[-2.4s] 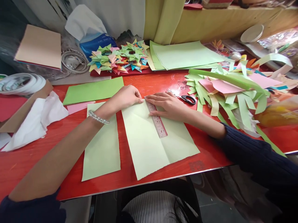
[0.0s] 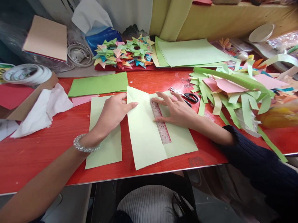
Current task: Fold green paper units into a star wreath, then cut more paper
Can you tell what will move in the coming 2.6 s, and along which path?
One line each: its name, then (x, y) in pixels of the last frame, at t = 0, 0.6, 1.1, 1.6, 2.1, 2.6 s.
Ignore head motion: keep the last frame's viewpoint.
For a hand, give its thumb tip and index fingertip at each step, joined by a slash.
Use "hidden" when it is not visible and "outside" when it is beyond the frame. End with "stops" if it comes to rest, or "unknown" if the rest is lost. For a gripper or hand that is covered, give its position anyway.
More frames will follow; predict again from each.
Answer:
pink transparent ruler: (161, 121) (161, 123) (162, 129) (161, 132) (162, 135) (162, 145)
left hand: (139, 102)/(137, 100) (150, 112)/(149, 111) (143, 111)/(137, 115) (146, 114)/(143, 119) (143, 119)/(127, 121) (143, 118)/(128, 121)
right hand: (154, 119)/(153, 92) (154, 118)/(154, 91) (155, 127)/(160, 91) (155, 129)/(159, 95) (154, 132)/(156, 102) (156, 142)/(162, 107)

